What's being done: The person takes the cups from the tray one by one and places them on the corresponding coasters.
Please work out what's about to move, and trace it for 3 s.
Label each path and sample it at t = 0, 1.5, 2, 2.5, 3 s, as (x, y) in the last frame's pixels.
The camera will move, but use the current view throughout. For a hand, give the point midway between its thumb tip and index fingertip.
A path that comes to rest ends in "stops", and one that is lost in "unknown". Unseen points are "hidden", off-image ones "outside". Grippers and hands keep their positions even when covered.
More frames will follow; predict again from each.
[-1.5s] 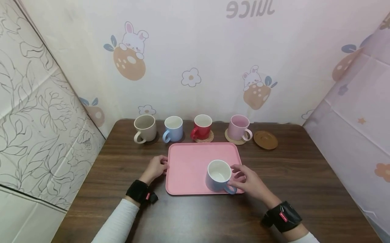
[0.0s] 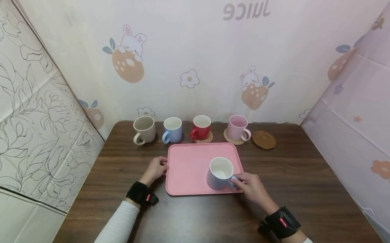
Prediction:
large light blue mug: (221, 173) (275, 136) (268, 131) stops
right hand: (237, 181) (291, 143) (282, 135) stops

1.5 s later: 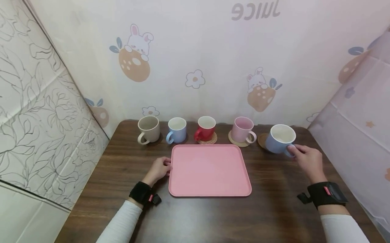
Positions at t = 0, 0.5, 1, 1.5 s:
large light blue mug: (281, 139) (274, 134) stops
right hand: (298, 147) (289, 139) stops

